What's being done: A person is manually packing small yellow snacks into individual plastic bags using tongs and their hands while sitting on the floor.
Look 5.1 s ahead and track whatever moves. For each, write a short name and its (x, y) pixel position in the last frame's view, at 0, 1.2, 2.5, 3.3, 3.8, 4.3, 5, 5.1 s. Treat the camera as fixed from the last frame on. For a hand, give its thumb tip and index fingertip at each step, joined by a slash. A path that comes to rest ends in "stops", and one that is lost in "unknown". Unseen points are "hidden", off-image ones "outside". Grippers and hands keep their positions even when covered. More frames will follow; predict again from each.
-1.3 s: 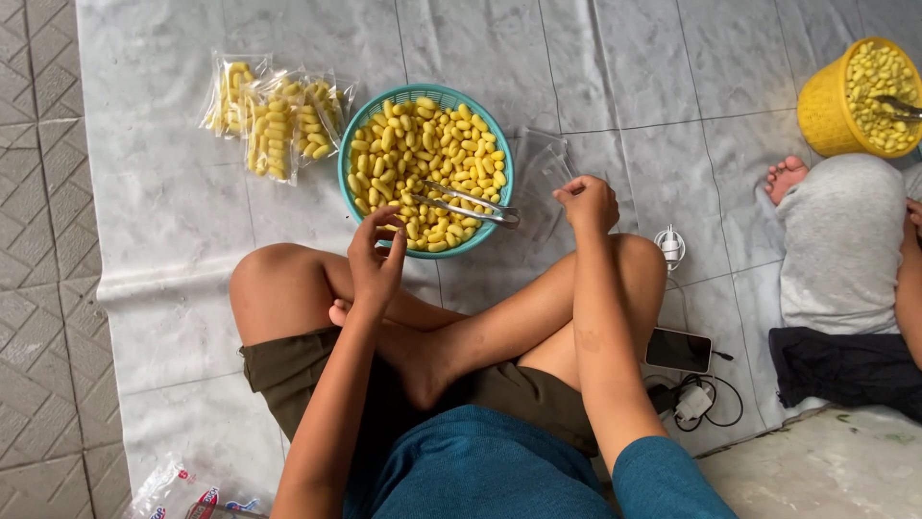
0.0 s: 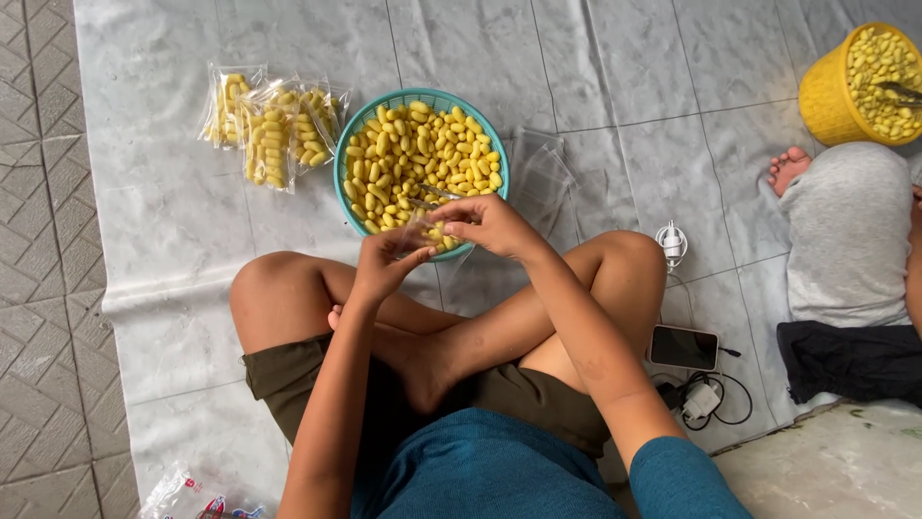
empty clear plastic bag: (429, 228) (439, 232) (386, 230) (385, 243) (376, 234) (367, 229) (364, 245) (365, 246)
metal tongs: (458, 198) (458, 198) (458, 198) (458, 198) (458, 198) (478, 207) (425, 251) (417, 250)
left hand: (441, 251)/(436, 242) (447, 252)/(448, 248) (404, 253)/(431, 234) (416, 267)/(422, 215) (383, 244)/(404, 220) (372, 244)/(395, 208) (414, 259)/(408, 220) (419, 258)/(413, 223)
right hand: (442, 225)/(429, 213) (438, 261)/(454, 254) (410, 244)/(425, 251) (417, 242)/(419, 247) (426, 243)/(432, 212) (492, 225)/(500, 198) (439, 267)/(444, 241) (434, 267)/(439, 240)

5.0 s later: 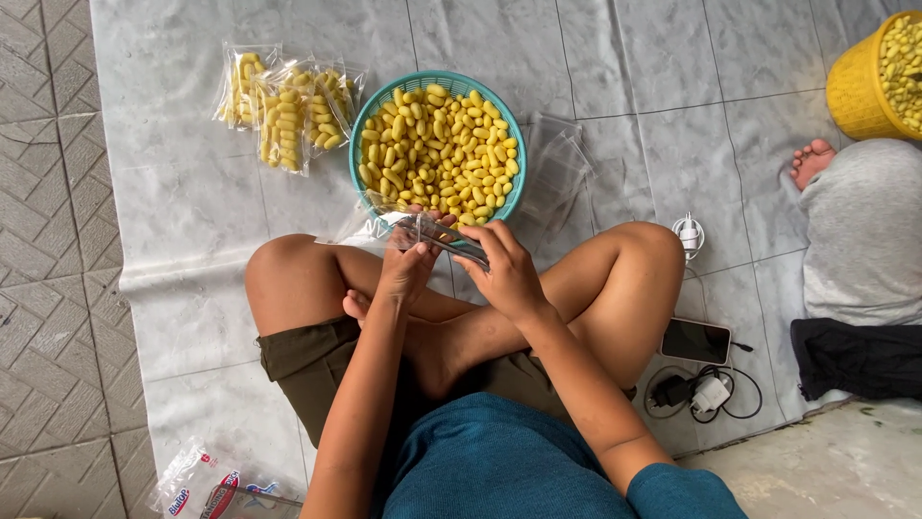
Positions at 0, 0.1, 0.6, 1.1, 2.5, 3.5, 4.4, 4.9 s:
empty clear plastic bag: (377, 231) (379, 232) (382, 231) (393, 237) (392, 241) (391, 226) (331, 240) (342, 225)
metal tongs: (444, 239) (436, 239) (428, 238) (414, 244) (404, 244) (406, 232) (536, 187) (524, 176)
left hand: (427, 246)/(422, 207) (432, 245)/(426, 210) (408, 228)/(425, 208) (445, 248)/(442, 218) (393, 226)/(394, 199) (428, 235)/(418, 194) (339, 226)/(356, 214) (359, 228)/(351, 196)
right hand: (453, 255)/(459, 229) (448, 254)/(455, 228) (459, 264)/(458, 233) (437, 270)/(444, 245) (440, 271)/(445, 241) (435, 261)/(439, 225) (541, 207)/(562, 195) (527, 190)/(554, 195)

